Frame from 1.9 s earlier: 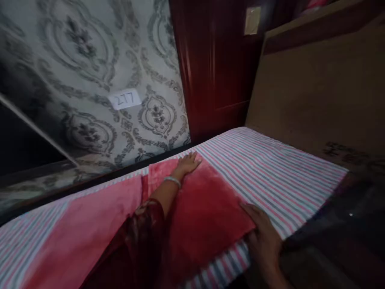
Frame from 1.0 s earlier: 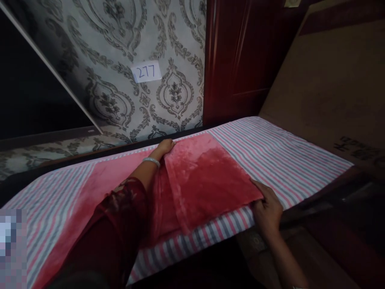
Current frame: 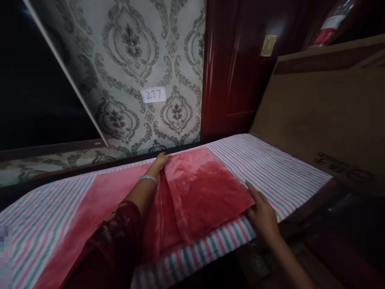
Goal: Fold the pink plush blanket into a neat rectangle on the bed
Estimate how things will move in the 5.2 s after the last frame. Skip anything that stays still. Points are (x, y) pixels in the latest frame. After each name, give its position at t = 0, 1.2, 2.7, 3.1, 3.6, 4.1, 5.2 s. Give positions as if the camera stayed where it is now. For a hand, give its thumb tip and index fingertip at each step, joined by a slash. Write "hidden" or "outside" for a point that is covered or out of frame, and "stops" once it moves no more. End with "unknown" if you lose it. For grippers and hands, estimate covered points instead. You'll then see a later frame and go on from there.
pink plush blanket: (164, 206) (179, 196) (169, 203) (169, 202) (166, 201) (166, 201) (164, 204)
left hand: (172, 154)/(170, 154) (209, 146)/(205, 147) (175, 169)/(173, 160) (154, 213)/(157, 204) (159, 224)/(164, 215) (157, 257)/(162, 225) (164, 251)/(168, 227)
right hand: (248, 202)/(246, 182) (253, 202)/(248, 188) (262, 204)/(257, 188) (194, 214)/(192, 195) (191, 214)/(185, 196) (180, 239)/(177, 208) (178, 213)/(175, 198)

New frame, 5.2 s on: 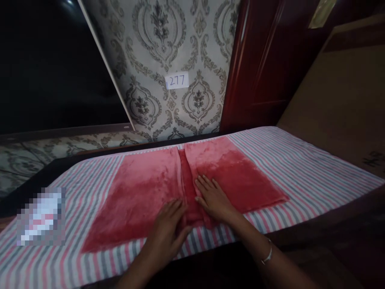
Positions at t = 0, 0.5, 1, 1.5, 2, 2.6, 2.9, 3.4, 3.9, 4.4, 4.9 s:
left hand: (185, 223)/(188, 204) (199, 151)/(196, 143) (196, 151)/(192, 144) (197, 151)/(192, 144) (218, 165)/(211, 150) (215, 166)/(208, 153) (205, 149)/(199, 142) (203, 151)/(193, 145) (203, 150)/(194, 143) (214, 179)/(206, 161) (230, 204)/(227, 178)
right hand: (197, 194)/(194, 181) (192, 197)/(191, 179) (209, 178)/(207, 162) (223, 181)/(224, 166) (230, 148)/(228, 141) (225, 153)/(223, 147) (220, 139)/(218, 135) (218, 145)/(218, 140) (220, 142)/(220, 137) (229, 166)/(228, 155) (242, 177)/(240, 165)

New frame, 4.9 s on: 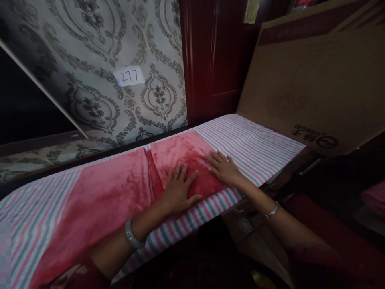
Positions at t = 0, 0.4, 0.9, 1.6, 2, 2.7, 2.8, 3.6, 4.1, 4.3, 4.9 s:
left hand: (197, 195)/(193, 172) (197, 199)/(192, 178) (181, 163)/(172, 151) (157, 145)/(156, 142) (153, 147)/(153, 150) (169, 150)/(163, 145) (169, 150)/(162, 146) (169, 150)/(162, 145) (178, 160)/(170, 147) (182, 174)/(173, 157) (197, 212)/(195, 184)
right hand: (207, 167)/(205, 156) (210, 174)/(208, 162) (191, 148)/(191, 140) (186, 137)/(186, 132) (185, 141)/(186, 137) (185, 141)/(186, 137) (185, 140)/(187, 136) (185, 140)/(186, 136) (196, 149)/(195, 140) (198, 156)/(197, 147) (211, 174)/(208, 163)

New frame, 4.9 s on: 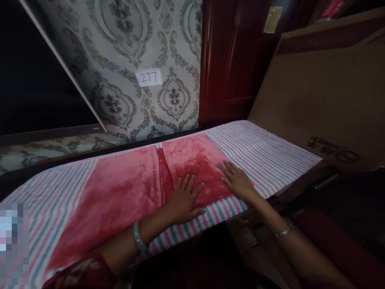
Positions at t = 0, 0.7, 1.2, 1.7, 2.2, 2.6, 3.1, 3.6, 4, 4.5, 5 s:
pink plush blanket: (161, 185) (163, 185) (163, 185) (164, 185) (162, 185) (165, 188) (165, 186) (170, 183) (165, 184) (164, 185) (159, 184)
left hand: (204, 212)/(204, 184) (153, 226)/(157, 210) (154, 215)/(159, 210) (156, 221)/(165, 209) (138, 200)/(135, 185) (150, 211)/(146, 190) (134, 194)/(136, 177) (128, 166)/(123, 159) (137, 161)/(135, 153) (152, 155)/(152, 150) (151, 148)/(151, 148)
right hand: (220, 176)/(218, 165) (178, 192)/(171, 188) (159, 183)/(161, 185) (162, 180)/(162, 182) (142, 167)/(141, 155) (142, 165)/(147, 155) (138, 173)/(143, 161) (137, 199)/(140, 178) (144, 226)/(142, 203) (155, 224)/(147, 211) (158, 216)/(145, 210)

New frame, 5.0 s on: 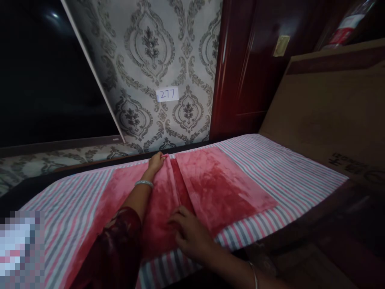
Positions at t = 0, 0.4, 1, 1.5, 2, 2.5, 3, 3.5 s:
left hand: (165, 159)/(165, 159) (175, 154)/(174, 148) (194, 160)/(187, 153) (210, 180)/(206, 163) (220, 212)/(222, 189) (205, 187)/(206, 174) (193, 174)/(191, 164) (184, 173)/(181, 163)
right hand: (178, 234)/(164, 226) (192, 210)/(185, 196) (192, 217)/(189, 195) (237, 194)/(237, 179) (238, 195)/(237, 181) (220, 198)/(217, 183) (201, 222)/(193, 204) (256, 185)/(255, 180)

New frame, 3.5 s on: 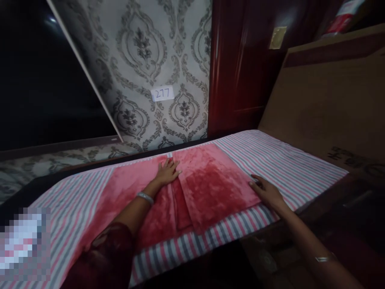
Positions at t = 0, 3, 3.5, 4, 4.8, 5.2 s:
pink plush blanket: (174, 193) (206, 183) (209, 179) (210, 176) (171, 137) (184, 186)
left hand: (180, 170)/(178, 161) (209, 142)/(206, 143) unknown
right hand: (249, 181)/(250, 176) (254, 181)/(251, 168) (249, 179)/(249, 174) (249, 181)/(246, 177) (221, 128)/(219, 103) (233, 210)/(220, 201)

